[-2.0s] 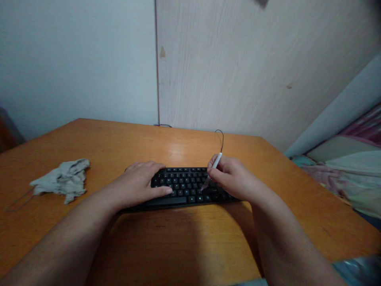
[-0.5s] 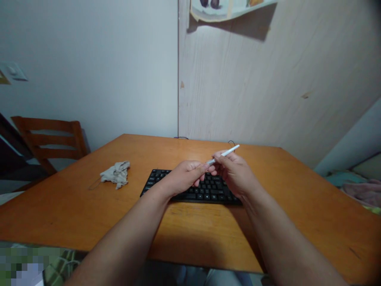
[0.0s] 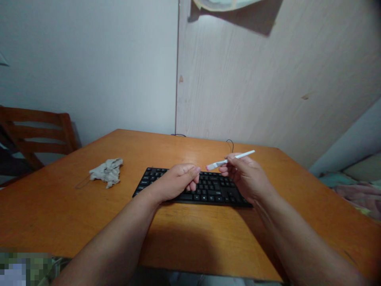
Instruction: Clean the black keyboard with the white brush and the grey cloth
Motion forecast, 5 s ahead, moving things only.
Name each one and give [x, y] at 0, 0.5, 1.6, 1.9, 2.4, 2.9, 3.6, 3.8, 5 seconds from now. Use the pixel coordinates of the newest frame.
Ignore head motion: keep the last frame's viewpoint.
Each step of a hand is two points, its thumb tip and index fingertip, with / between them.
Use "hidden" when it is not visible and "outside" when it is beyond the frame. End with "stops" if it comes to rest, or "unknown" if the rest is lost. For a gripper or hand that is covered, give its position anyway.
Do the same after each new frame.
white brush: [230, 160] [216, 185] [218, 192] [224, 189] [233, 176] [233, 167] [230, 173] [230, 176] [232, 171]
left hand: [201, 168]/[197, 184] [193, 171]/[192, 172] [202, 187]/[195, 175] [202, 189]/[195, 175] [201, 188]/[195, 173] [200, 189]/[194, 173] [200, 186]/[194, 174] stops
right hand: [228, 157]/[228, 161] [210, 188]/[209, 188] [214, 196]/[214, 201] [221, 194]/[221, 196] [228, 178]/[228, 182] [227, 167]/[228, 170] [226, 173]/[227, 178] [226, 177]/[226, 182] [226, 171]/[225, 175]

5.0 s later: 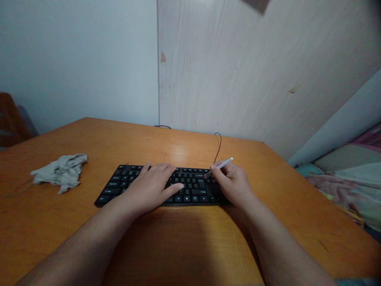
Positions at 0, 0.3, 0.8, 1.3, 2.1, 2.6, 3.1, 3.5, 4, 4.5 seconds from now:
white brush: [218, 168] [218, 174] [221, 175] [221, 164] [222, 165] [223, 172] [221, 181] [222, 172] [226, 166] [226, 164]
right hand: [212, 167]/[211, 172] [211, 174]/[212, 182] [215, 173]/[217, 182] [215, 165]/[213, 168] [217, 164]/[216, 169] [217, 171]/[219, 180] [215, 183]/[216, 194] [216, 172]/[217, 180] [220, 165]/[218, 171] [221, 165]/[220, 171]

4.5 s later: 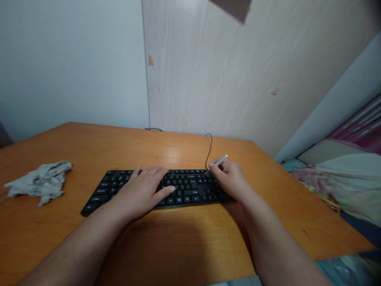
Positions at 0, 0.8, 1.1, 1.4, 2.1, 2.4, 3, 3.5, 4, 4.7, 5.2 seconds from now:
white brush: [217, 164] [218, 176] [215, 175] [217, 168] [220, 162] [221, 164] [221, 176] [221, 172] [223, 161] [226, 170] [225, 170]
right hand: [211, 165]/[211, 172] [212, 177]/[215, 187] [210, 175]/[213, 184] [212, 168]/[213, 176] [215, 162]/[213, 167] [215, 166]/[215, 172] [217, 178]/[221, 188] [216, 174]/[219, 182] [217, 159]/[216, 165] [223, 172]/[225, 180] [221, 170]/[224, 179]

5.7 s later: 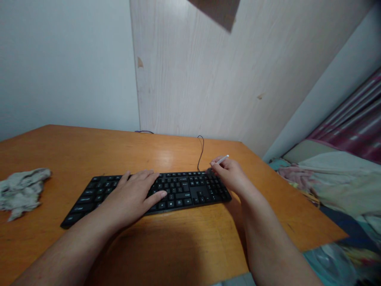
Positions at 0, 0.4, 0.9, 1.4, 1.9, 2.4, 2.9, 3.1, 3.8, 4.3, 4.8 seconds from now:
white brush: [218, 164] [219, 165] [222, 162] [221, 162] [222, 160] [226, 166] [211, 158] [205, 151] [205, 150] [207, 147] [203, 152]
black keyboard: [157, 193] [157, 193] [157, 193] [157, 193] [157, 193] [157, 193] [160, 176] [158, 168] [155, 163] [150, 164] [150, 164]
right hand: [212, 163]/[211, 169] [213, 163]/[215, 171] [217, 161]/[216, 167] [217, 161]/[217, 169] [216, 158]/[213, 165] [222, 163]/[221, 165] [208, 155]/[206, 157] [201, 148]/[201, 151] [203, 147]/[202, 149] [202, 146]/[202, 149] [198, 152]/[196, 154]

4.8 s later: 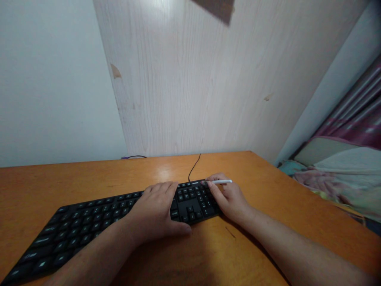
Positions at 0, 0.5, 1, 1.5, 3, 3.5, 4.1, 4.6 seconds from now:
white brush: [217, 182] [219, 183] [216, 184] [217, 184] [220, 181] [220, 185] [226, 176] [220, 179]
right hand: [210, 184]/[207, 186] [213, 184]/[212, 189] [210, 186]/[207, 187] [211, 186]/[207, 186] [211, 183]/[209, 183] [213, 188]/[212, 195] [218, 177]/[215, 182] [214, 181]/[211, 184]

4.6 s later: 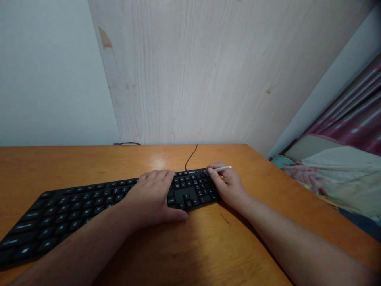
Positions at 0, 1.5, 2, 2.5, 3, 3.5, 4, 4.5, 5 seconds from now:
white brush: [218, 169] [219, 169] [219, 172] [227, 162] [223, 164] [224, 164] [225, 164] [224, 167] [223, 173]
right hand: [211, 171]/[208, 173] [210, 171]/[209, 175] [213, 173]/[215, 183] [220, 161]/[219, 168] [216, 164]/[214, 170] [217, 164]/[215, 168] [218, 163]/[217, 169] [216, 168]/[219, 177] [215, 177]/[220, 186]

